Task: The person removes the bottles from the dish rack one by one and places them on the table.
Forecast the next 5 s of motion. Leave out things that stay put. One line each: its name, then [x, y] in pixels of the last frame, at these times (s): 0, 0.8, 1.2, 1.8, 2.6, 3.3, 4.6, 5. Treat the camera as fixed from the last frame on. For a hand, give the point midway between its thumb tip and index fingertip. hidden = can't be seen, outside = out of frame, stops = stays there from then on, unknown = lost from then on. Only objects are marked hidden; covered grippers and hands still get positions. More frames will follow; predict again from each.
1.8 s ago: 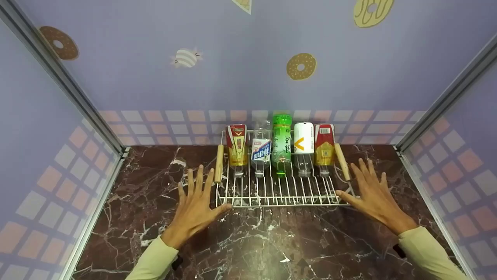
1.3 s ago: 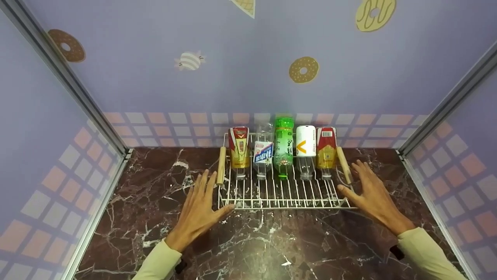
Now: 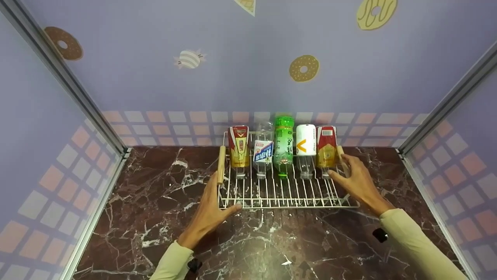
plastic bottle with red and gold label: [326, 150] [326, 150] [326, 150] [326, 150] [325, 149] [327, 148] [320, 169] [314, 178]
right hand: [333, 160] [325, 151] [319, 148] [321, 142] [321, 143] [326, 139] [322, 160] [314, 171]

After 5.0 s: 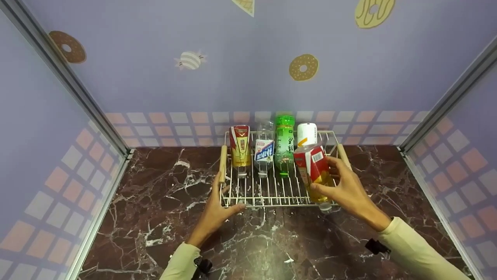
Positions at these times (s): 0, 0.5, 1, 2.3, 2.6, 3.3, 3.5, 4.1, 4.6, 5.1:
plastic bottle with red and gold label: [315, 176] [308, 186] [300, 194] [286, 209] [283, 211] [279, 215] [278, 217] [276, 225] [274, 230] [274, 230]
left hand: [230, 184] [230, 184] [230, 184] [227, 191] [233, 196] [252, 207] [257, 211] [267, 223] [269, 228] [270, 228]
right hand: [315, 169] [308, 181] [301, 190] [288, 207] [285, 209] [281, 213] [280, 216] [276, 223] [274, 229] [270, 230]

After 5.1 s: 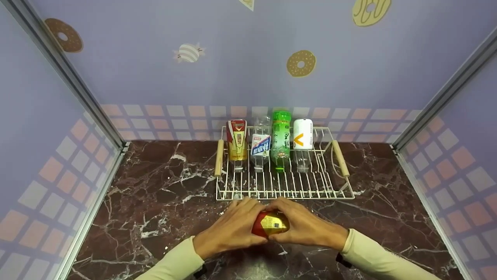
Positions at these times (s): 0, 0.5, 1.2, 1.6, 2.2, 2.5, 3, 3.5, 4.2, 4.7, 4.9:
plastic bottle with red and gold label: [269, 222] [264, 221] [259, 211] [249, 200] [225, 186] [217, 184] [203, 178] [193, 179] [192, 177] [194, 168] [194, 165]
left hand: [265, 221] [259, 220] [250, 210] [240, 201] [222, 190] [216, 186] [203, 178] [192, 177] [191, 174] [193, 166] [192, 164]
right hand: [265, 222] [268, 216] [279, 203] [285, 199] [293, 191] [296, 188] [303, 183] [306, 181] [305, 180] stops

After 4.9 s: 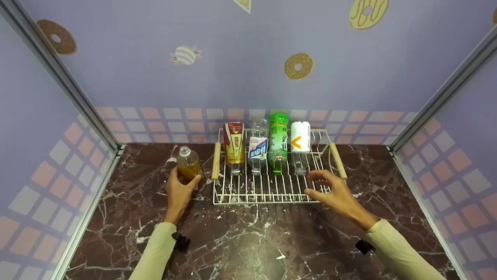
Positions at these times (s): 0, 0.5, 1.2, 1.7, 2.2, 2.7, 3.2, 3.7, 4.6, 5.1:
plastic bottle with red and gold label: [190, 169] [187, 162] [194, 156] stops
left hand: [189, 167] [188, 161] [193, 155] [193, 154] [193, 155] [186, 160] [182, 168] [185, 177] [206, 184] [215, 186]

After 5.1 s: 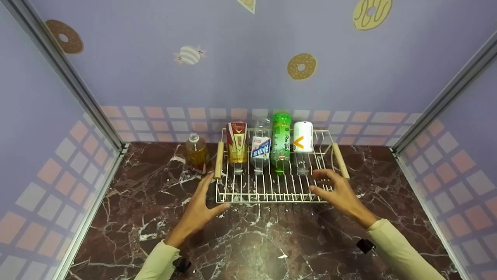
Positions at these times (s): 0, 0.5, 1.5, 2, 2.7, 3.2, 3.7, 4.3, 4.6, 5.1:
right hand: [308, 178] [308, 177] [304, 165] [303, 151] [309, 137] [308, 135] [300, 142] [299, 145] [302, 145] [306, 147]

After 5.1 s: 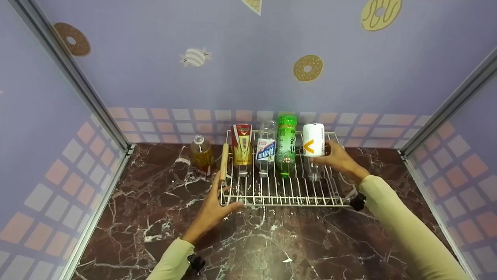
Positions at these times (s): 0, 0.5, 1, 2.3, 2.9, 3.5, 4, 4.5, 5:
white-label bottle with orange V: [314, 150] [312, 155] [311, 160] [312, 168] [310, 174] [306, 183] [302, 192] [297, 199] [297, 200]
right hand: [312, 149] [311, 154] [311, 158] [312, 167] [309, 175] [307, 183] [305, 191] [302, 198] [301, 200]

